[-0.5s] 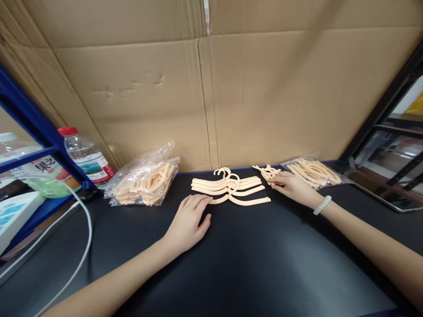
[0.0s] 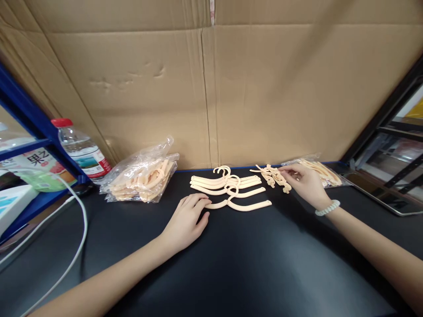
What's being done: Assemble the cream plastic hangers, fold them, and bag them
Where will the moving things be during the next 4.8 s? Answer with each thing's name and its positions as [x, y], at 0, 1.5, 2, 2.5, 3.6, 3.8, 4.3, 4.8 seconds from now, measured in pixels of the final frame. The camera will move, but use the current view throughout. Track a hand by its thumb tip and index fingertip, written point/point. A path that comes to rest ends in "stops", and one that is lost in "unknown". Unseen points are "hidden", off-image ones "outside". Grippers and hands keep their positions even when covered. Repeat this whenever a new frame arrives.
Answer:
cream plastic hanger body: [228, 202] [217, 190] [218, 192] [217, 193] [223, 205] [226, 214] [230, 224] [224, 211]
cream notched hanger end piece: hidden [282, 183] [275, 185] [278, 185] [282, 215] [287, 219] [285, 216] [288, 215]
left hand: [206, 211]/[213, 205] [203, 203]/[207, 199] [204, 203]/[206, 199] [202, 204]/[206, 200] [203, 213]/[204, 218] [206, 220]/[206, 227] [209, 231]/[209, 236] [207, 221]/[207, 221]
right hand: [282, 171]/[278, 172] [269, 191]/[272, 196] [266, 196]/[268, 201] [263, 196]/[268, 198] [280, 210]/[282, 213] [285, 213]/[286, 215] [252, 196]/[251, 198] [258, 182]/[256, 184]

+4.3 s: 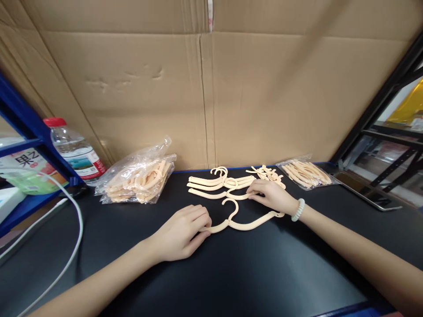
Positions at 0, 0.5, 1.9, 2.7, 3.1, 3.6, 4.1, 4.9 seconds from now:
cream plastic hanger body: [228, 222] [222, 210] [221, 205] stops
cream plastic hanger body: [227, 193] [227, 193] [227, 193] [227, 193] [227, 193] [229, 192] [226, 187] [224, 172]
cream notched hanger end piece: [280, 214] [283, 216] [277, 202] stops
cream notched hanger end piece: hidden hidden hidden [282, 186] [281, 187] [281, 187] [284, 173] [280, 157]
left hand: [208, 229]/[208, 234] [205, 220]/[206, 220] [188, 193]/[189, 193] [194, 200]/[196, 196] [196, 200]/[196, 197] [196, 200]/[197, 197] [195, 196]/[193, 196] [192, 197]/[187, 202]
right hand: [249, 195]/[248, 197] [255, 182]/[253, 184] [284, 170]/[286, 177] [281, 191]/[277, 186] [279, 192]/[276, 188] [278, 190]/[276, 190] [285, 170]/[282, 172] [275, 173]/[278, 174]

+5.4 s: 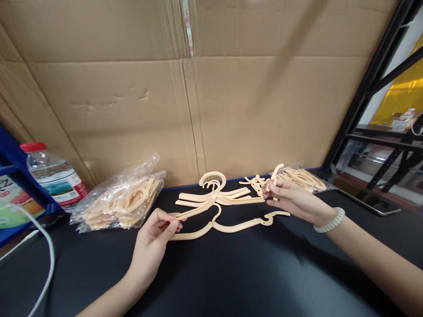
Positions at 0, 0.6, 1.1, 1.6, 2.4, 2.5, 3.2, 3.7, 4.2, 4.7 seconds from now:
cream plastic hanger body: [215, 195] [216, 198] [216, 194] [214, 187] [218, 232] [218, 232] stops
cream notched hanger end piece: [274, 177] [264, 182] [274, 179] [280, 179] [282, 223] [281, 223] [276, 220] stops
left hand: [180, 220]/[173, 225] [181, 220]/[174, 225] [181, 219]/[175, 225] [171, 210]/[165, 214] [173, 246]/[164, 250] [174, 246]/[165, 249] [172, 237]/[169, 241] [174, 236]/[172, 241] [174, 233]/[173, 243] [177, 235]/[176, 243]
right hand: [268, 187]/[270, 192] [263, 198]/[266, 198] [262, 196]/[266, 195] [272, 182]/[269, 179] [281, 221]/[286, 222] [280, 222]/[285, 223] [276, 218]/[281, 218] [264, 194]/[268, 200] [268, 188]/[270, 193] [269, 186]/[272, 192]

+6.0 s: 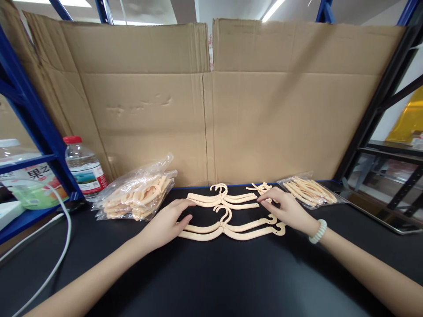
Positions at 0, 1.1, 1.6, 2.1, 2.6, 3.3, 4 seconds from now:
cream plastic hanger body: [221, 203] [222, 194] [219, 197] [220, 198] [219, 198] [217, 201] [217, 205]
cream notched hanger end piece: hidden hidden hidden [282, 203] [274, 190] [264, 183] [271, 195]
right hand: [262, 200]/[259, 203] [265, 207]/[265, 209] [282, 195]/[276, 195] [286, 205]/[279, 207] [277, 189]/[275, 193] [266, 200]/[271, 198] [265, 204]/[266, 210]

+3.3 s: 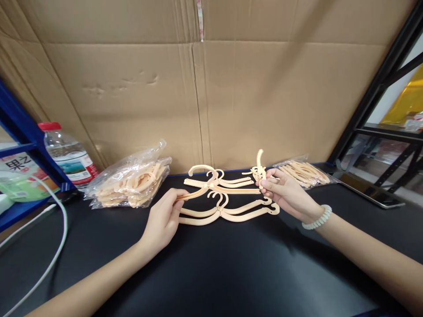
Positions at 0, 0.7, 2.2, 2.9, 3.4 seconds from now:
cream plastic hanger body: [212, 185] [212, 189] [215, 179] [217, 211] [220, 220]
cream notched hanger end piece: [260, 165] [267, 177] [275, 170] [282, 186] [284, 211]
left hand: [183, 199]/[188, 197] [183, 200]/[189, 198] [187, 204]/[195, 198] [156, 227]/[172, 230] [176, 227]/[177, 235]
right hand: [261, 182]/[267, 179] [260, 185]/[261, 191] [257, 181]/[263, 185] [277, 191]/[277, 196] [282, 209]/[287, 213]

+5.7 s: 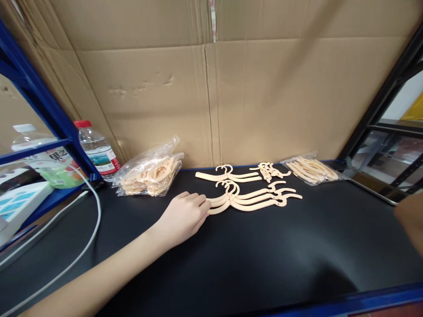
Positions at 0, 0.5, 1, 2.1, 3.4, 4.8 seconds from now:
cream notched hanger end piece: hidden hidden hidden [282, 165] [262, 182] [269, 178]
left hand: [208, 209]/[202, 215] [206, 207]/[201, 213] [200, 190]/[202, 188] [205, 174]/[206, 176] [198, 192]/[196, 194] [198, 191]/[193, 193]

